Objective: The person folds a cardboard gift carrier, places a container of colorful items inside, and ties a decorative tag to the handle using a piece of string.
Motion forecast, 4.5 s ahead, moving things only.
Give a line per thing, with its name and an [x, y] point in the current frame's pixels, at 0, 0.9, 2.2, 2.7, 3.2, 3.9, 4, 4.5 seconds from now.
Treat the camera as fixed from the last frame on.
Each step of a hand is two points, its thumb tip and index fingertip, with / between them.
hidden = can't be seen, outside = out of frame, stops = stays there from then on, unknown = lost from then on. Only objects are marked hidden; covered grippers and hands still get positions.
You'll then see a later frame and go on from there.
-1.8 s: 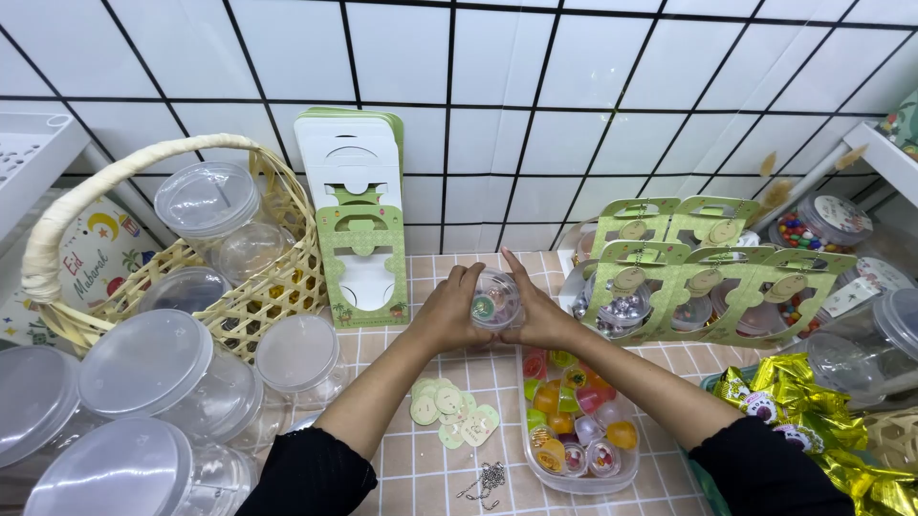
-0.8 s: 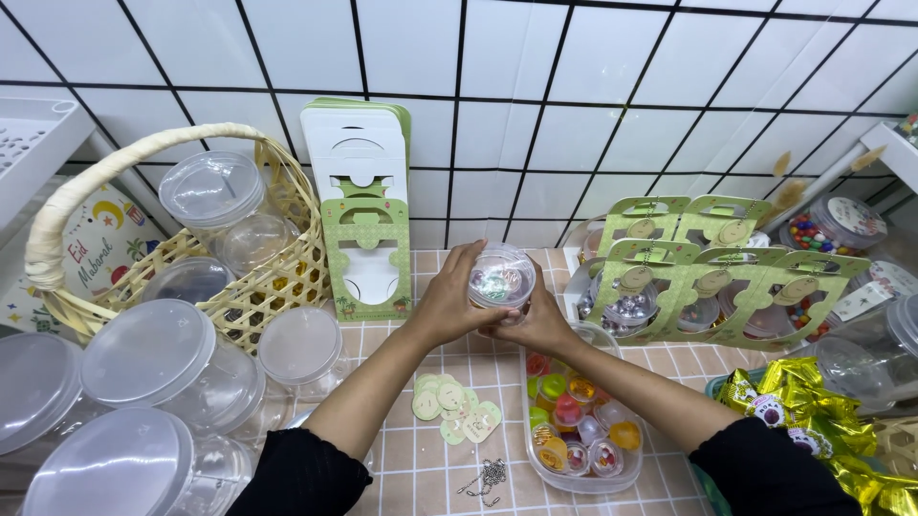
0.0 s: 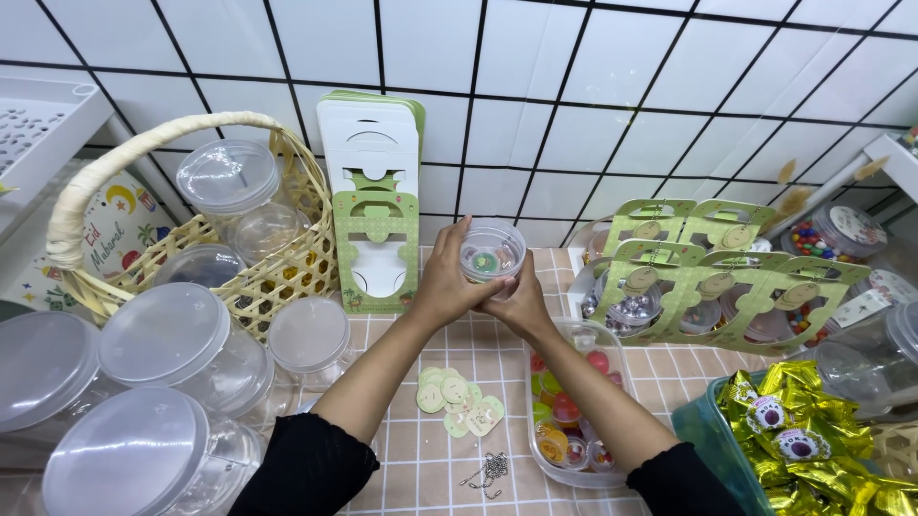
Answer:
clear lidded jar of jelly cups: [492, 258] [494, 261] [490, 265] [494, 262] [491, 265] [492, 261] [491, 261] [488, 278]
left hand: [506, 282]/[468, 215] [505, 290]/[477, 220] [506, 288]/[480, 226] [505, 287]/[487, 223] [510, 287]/[484, 230] [511, 280]/[472, 210] [519, 287]/[476, 214] [508, 291]/[493, 233]
right hand: [467, 303]/[502, 253] [473, 308]/[503, 249] [469, 314]/[517, 235] [472, 306]/[525, 232] [469, 316]/[517, 234] [472, 307]/[525, 227] [469, 310]/[520, 233] [472, 328]/[507, 234]

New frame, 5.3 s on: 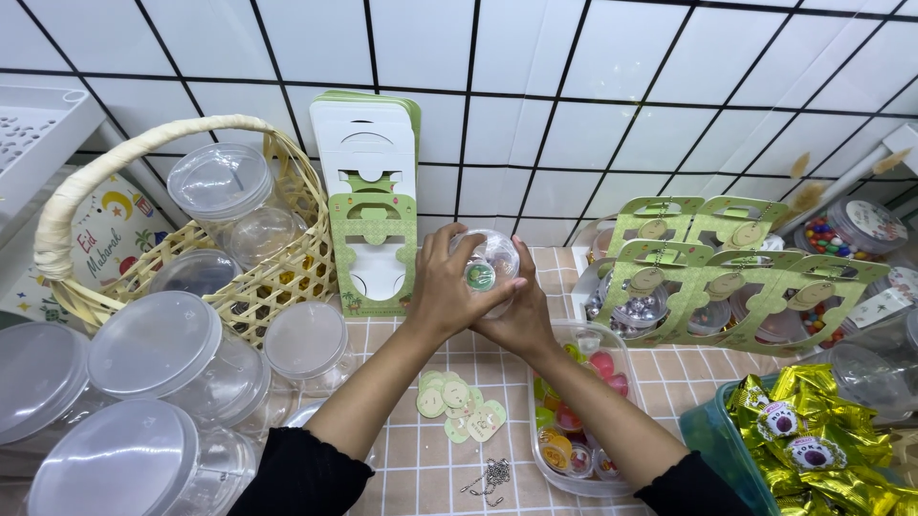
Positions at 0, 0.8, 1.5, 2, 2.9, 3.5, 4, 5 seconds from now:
left hand: [517, 280]/[483, 239] [513, 287]/[487, 235] [508, 287]/[488, 233] [511, 284]/[485, 232] [507, 296]/[498, 242] [476, 227]/[485, 238] [475, 236]/[482, 250] [518, 305]/[494, 244]
right hand: [461, 314]/[516, 241] [464, 313]/[524, 237] [461, 317]/[524, 234] [463, 316]/[526, 232] [476, 328]/[524, 236] [475, 309]/[540, 234] [469, 311]/[533, 236] [507, 304]/[534, 224]

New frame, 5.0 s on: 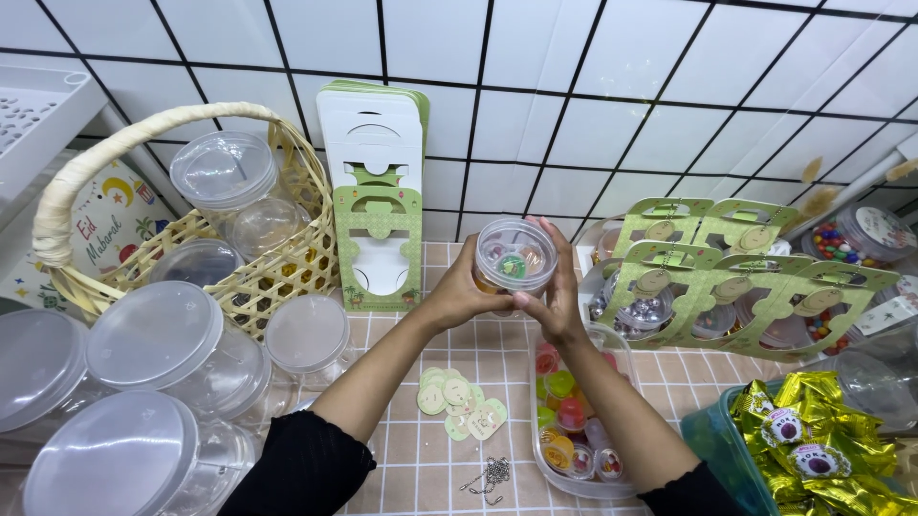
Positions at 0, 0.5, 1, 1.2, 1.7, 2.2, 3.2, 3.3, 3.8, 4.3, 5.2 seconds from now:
clear lidded jar of jelly cups: [512, 259] [508, 255] [512, 259] [507, 258] [506, 254] [500, 252] [492, 310] [493, 317] [492, 344] stops
green and white cardboard gift carrier: [376, 218] [376, 218] [376, 218] [376, 218] [376, 218] [376, 218] [376, 218] [376, 218] [385, 221] [410, 219] [498, 179]
left hand: [524, 303]/[501, 241] [525, 294]/[491, 235] [534, 307]/[508, 240] [529, 309]/[503, 241] [529, 306]/[500, 236] [525, 299]/[491, 232] [431, 285]/[429, 254] [428, 289]/[429, 250] [430, 281]/[435, 255] [468, 271]/[476, 244] [472, 252]/[456, 232]
right hand: [514, 302]/[543, 221] [496, 275]/[523, 233] [495, 291]/[497, 222] [494, 288]/[491, 236] [482, 274]/[495, 223] [470, 260]/[502, 218] [485, 281]/[491, 271] [492, 283]/[496, 279] [496, 296]/[501, 309] [487, 279]/[489, 260] [526, 249]/[534, 225]

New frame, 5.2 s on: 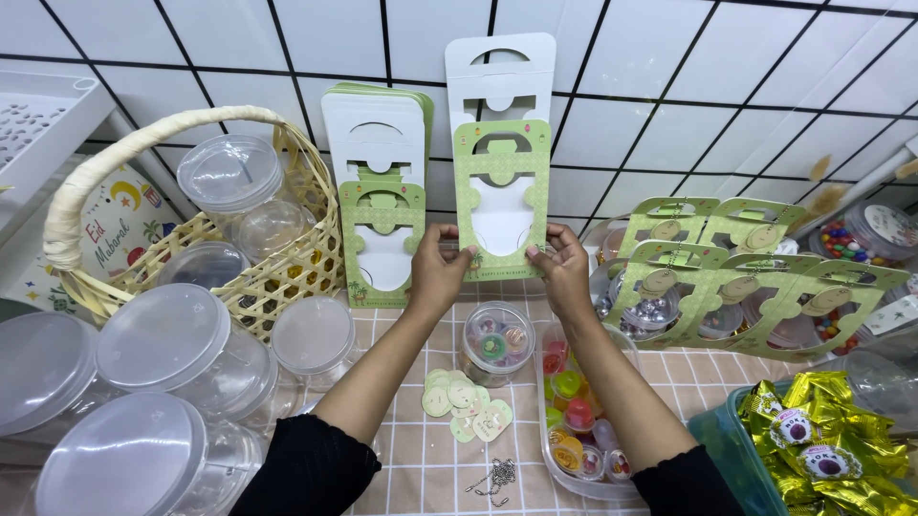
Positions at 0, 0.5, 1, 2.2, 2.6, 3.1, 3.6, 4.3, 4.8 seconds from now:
green and white cardboard gift carrier: [501, 179] [509, 187] [508, 186] [512, 191] [509, 196] [475, 219] [499, 200] [512, 192] [516, 202]
left hand: [475, 252]/[459, 232] [474, 255]/[460, 225] [486, 261]/[478, 242] [468, 255]/[467, 253] [468, 256]/[469, 253] [465, 234]/[457, 234] [464, 247]/[456, 207] [471, 253]/[471, 218] [459, 221]/[472, 236]
right hand: [530, 249]/[537, 225] [520, 256]/[530, 232] [513, 261]/[519, 242] [510, 254]/[516, 245] [511, 248]/[512, 245] [491, 269]/[494, 267] [519, 245]/[547, 210] [563, 226]/[545, 228] [575, 229]/[537, 221]

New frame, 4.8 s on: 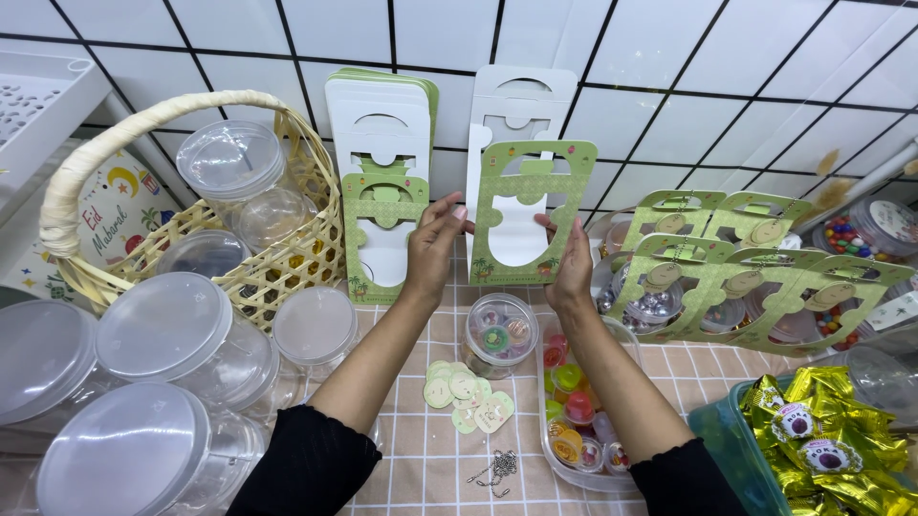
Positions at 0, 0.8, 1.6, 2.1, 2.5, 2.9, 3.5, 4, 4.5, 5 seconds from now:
green and white cardboard gift carrier: [522, 193] [503, 241] [491, 245] [494, 253] [494, 270] [497, 269] [492, 277] [491, 277] [491, 276] [499, 264]
left hand: [462, 212]/[475, 228] [479, 257]/[471, 216] [456, 231]/[446, 208] [457, 245]/[454, 216] [457, 235]/[457, 215] [462, 236]/[469, 226] [473, 238]/[463, 232] [474, 231]/[464, 238] [444, 217]/[459, 248] [487, 265]/[467, 234]
right hand: [579, 221]/[541, 214] [538, 278]/[526, 208] [514, 283]/[517, 209] [529, 235]/[540, 212] [525, 240]/[520, 233] [525, 243]/[523, 240] [513, 247]/[512, 245] [514, 247]/[509, 241] [518, 245]/[512, 239] [532, 238]/[526, 232]

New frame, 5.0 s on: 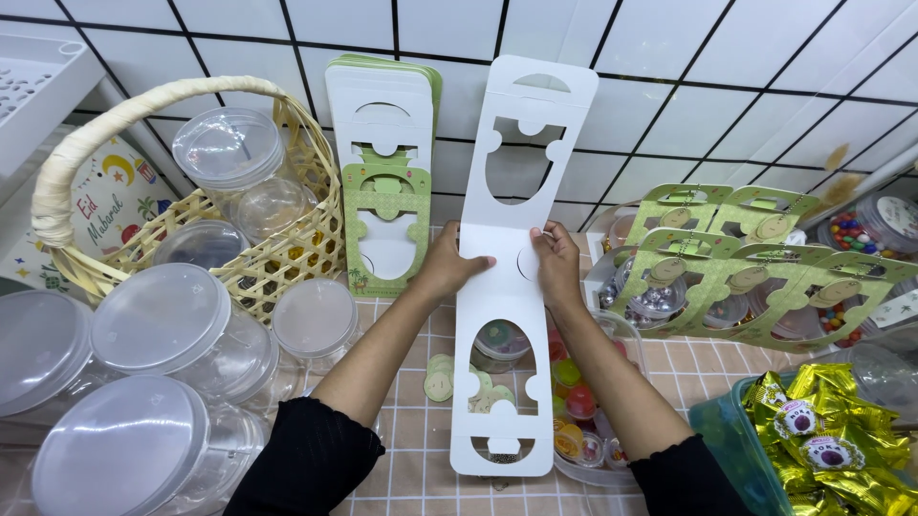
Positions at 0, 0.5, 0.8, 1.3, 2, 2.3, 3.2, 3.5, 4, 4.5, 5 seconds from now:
green and white cardboard gift carrier: [501, 258] [499, 251] [493, 245] [490, 239] [493, 231] [497, 231] [495, 231] [492, 233] [495, 238] [492, 238] [474, 226]
left hand: [489, 258]/[469, 227] [488, 254]/[463, 215] [481, 245]/[454, 207] [481, 240]/[454, 206] [472, 217]/[460, 205] [449, 217]/[463, 211] [481, 220]/[475, 220] [456, 217]/[465, 228] [483, 229]/[464, 222] [470, 226]/[448, 194] [427, 203]/[428, 180]
right hand: [535, 231]/[528, 225] [520, 232]/[528, 217] [492, 256]/[532, 205] [503, 246]/[535, 205] [522, 235]/[538, 206] [538, 235]/[542, 205] [509, 237]/[535, 201] [511, 235]/[533, 206] [524, 230]/[527, 216] [541, 229]/[531, 217] [509, 311]/[474, 271]

